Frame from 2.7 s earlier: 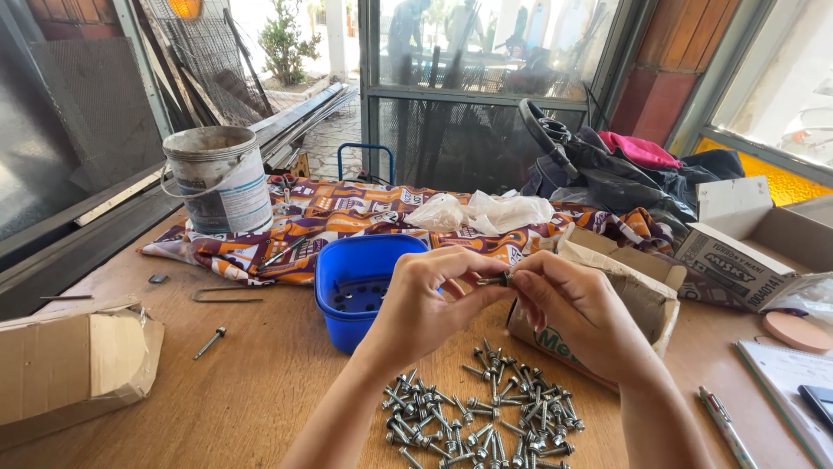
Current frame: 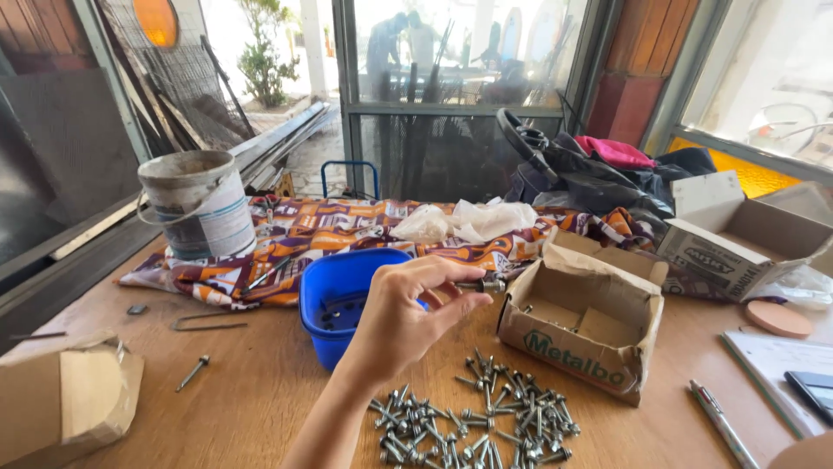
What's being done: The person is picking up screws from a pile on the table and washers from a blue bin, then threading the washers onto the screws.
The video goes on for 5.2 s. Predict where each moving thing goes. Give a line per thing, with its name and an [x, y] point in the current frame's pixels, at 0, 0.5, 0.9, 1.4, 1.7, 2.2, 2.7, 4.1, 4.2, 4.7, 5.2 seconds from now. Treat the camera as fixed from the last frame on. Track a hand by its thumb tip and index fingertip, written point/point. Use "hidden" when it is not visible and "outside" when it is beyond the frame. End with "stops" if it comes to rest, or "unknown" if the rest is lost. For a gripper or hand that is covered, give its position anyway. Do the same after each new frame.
silver hex-head screw: [479, 284] [480, 290] [478, 287] [474, 286] [486, 289] [483, 298] [492, 296] [486, 295] [486, 293] [491, 293] [488, 285]
left hand: [483, 300]/[485, 275] [481, 305]/[486, 279] [482, 302]/[484, 276] [482, 303]/[484, 272] [486, 304]/[496, 284] [495, 313]/[494, 287] [489, 310]/[498, 290] [485, 305]/[491, 287] [487, 307]/[490, 284] [489, 306]/[488, 292] [487, 305]/[481, 283]

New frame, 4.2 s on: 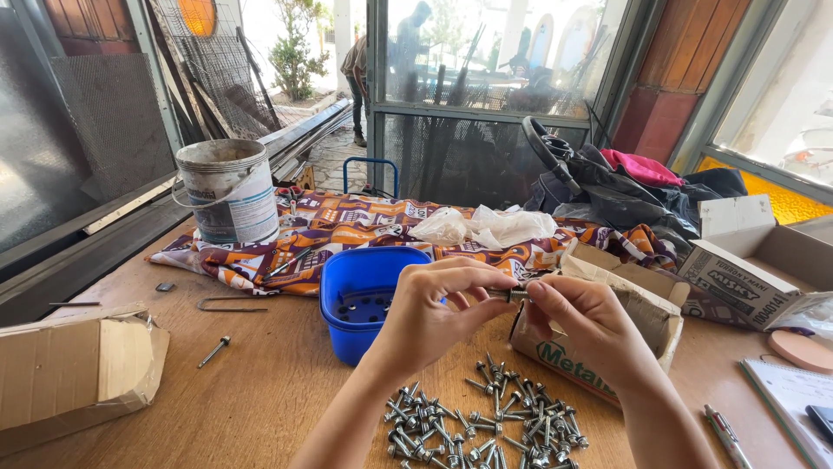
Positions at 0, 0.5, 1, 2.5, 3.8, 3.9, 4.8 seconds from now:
black rubber washer: [509, 294] [506, 296] [505, 286] [503, 286] [503, 287] [502, 283] [496, 284]
right hand: [535, 287]/[531, 329] [546, 279]/[512, 308] [524, 301]/[517, 284] [520, 304]/[512, 285] [536, 282]/[529, 321] [525, 298]/[516, 291] [531, 290]/[514, 290]

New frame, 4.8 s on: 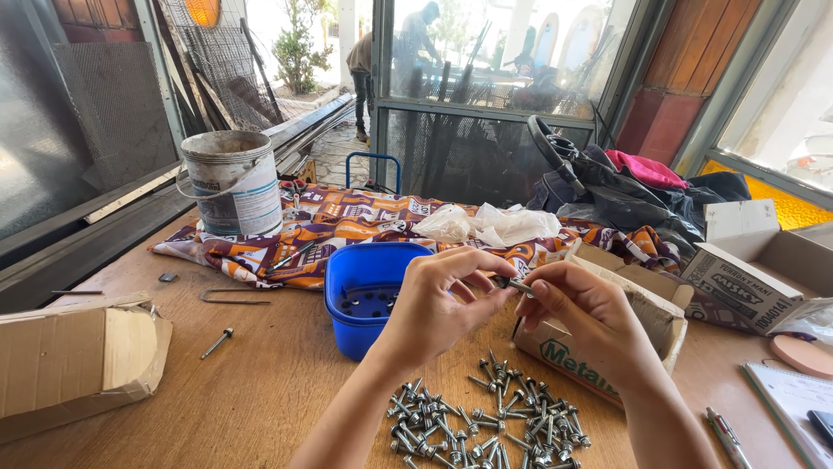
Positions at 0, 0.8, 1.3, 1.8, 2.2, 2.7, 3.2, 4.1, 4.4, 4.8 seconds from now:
silver hex-head screw: [521, 287] [524, 285] [524, 278] [519, 288] [526, 283] [521, 288] [531, 280] [591, 254] [608, 246] hidden
left hand: [514, 296]/[515, 280] [518, 296]/[520, 283] [517, 291]/[508, 275] [521, 303]/[519, 288] [519, 294]/[515, 276] [521, 299]/[519, 285] [525, 301]/[519, 280] [401, 272]/[395, 255] [427, 270]/[423, 255] [497, 327]/[496, 305]
right hand: [539, 289]/[521, 288] [546, 282]/[527, 318] [540, 300]/[531, 275] [538, 290]/[522, 297] [535, 304]/[541, 281] [540, 285]/[522, 310] [540, 293]/[541, 274] [598, 272]/[608, 249] [616, 255]/[621, 244] [584, 290]/[597, 272]

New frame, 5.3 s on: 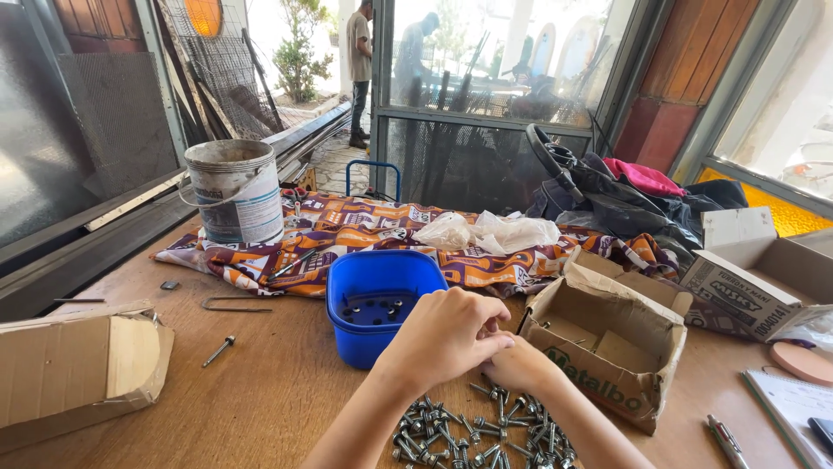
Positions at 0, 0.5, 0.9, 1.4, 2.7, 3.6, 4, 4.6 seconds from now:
silver hex-head screw: hidden hidden [529, 281] [535, 286] [537, 302] [540, 302] [535, 291] [533, 297]
left hand: [510, 343]/[504, 323] [508, 337]/[501, 318] [511, 298]/[513, 289] [516, 294]/[520, 289] [525, 308]/[528, 300] [527, 309]/[534, 303] [514, 295]/[521, 290] [520, 303]/[523, 298]
right hand: [487, 351]/[486, 352] [485, 346]/[475, 345] [537, 293]/[534, 275] [536, 310]/[539, 272] [553, 304]/[542, 315] [556, 288]/[555, 335] [535, 309]/[541, 288] [550, 297]/[528, 309]

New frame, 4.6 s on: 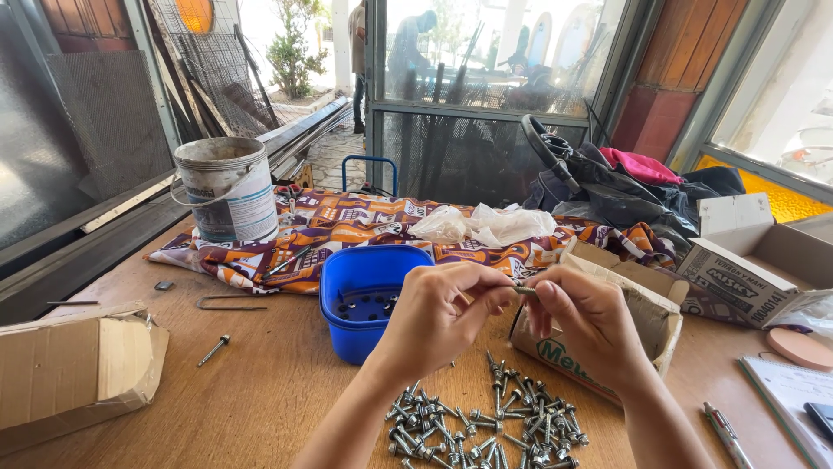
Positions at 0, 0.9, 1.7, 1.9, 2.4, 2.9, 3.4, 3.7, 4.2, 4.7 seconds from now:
right hand: [542, 288]/[521, 301] [529, 303]/[536, 277] [529, 302]/[534, 278] [525, 303]/[530, 276] [540, 292]/[522, 288] [526, 302]/[532, 279] [541, 285]/[532, 319] [524, 306]/[533, 283] [542, 279]/[531, 333] [528, 300]/[526, 284]

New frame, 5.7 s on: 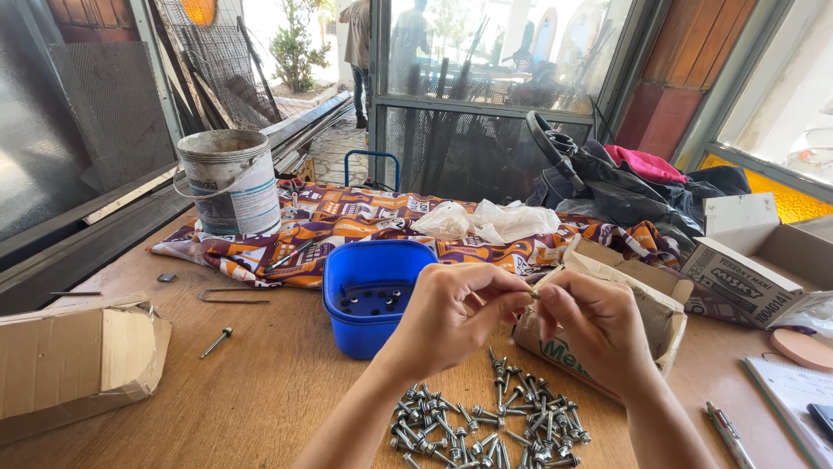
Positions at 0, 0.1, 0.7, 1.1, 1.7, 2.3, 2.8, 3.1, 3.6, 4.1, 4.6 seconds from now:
black rubber washer: hidden hidden [539, 287] [537, 287] [534, 287] [535, 290] [536, 290] [538, 299] [531, 287] [541, 307] [530, 290]
right hand: [546, 290]/[539, 322] [550, 282]/[555, 336] [534, 300]/[534, 285] [552, 287]/[533, 314] [536, 298]/[534, 286] [525, 313]/[540, 278] [531, 299]/[530, 288] [549, 283]/[537, 323] [533, 305]/[536, 280] [550, 287]/[546, 332] [532, 309]/[533, 282]

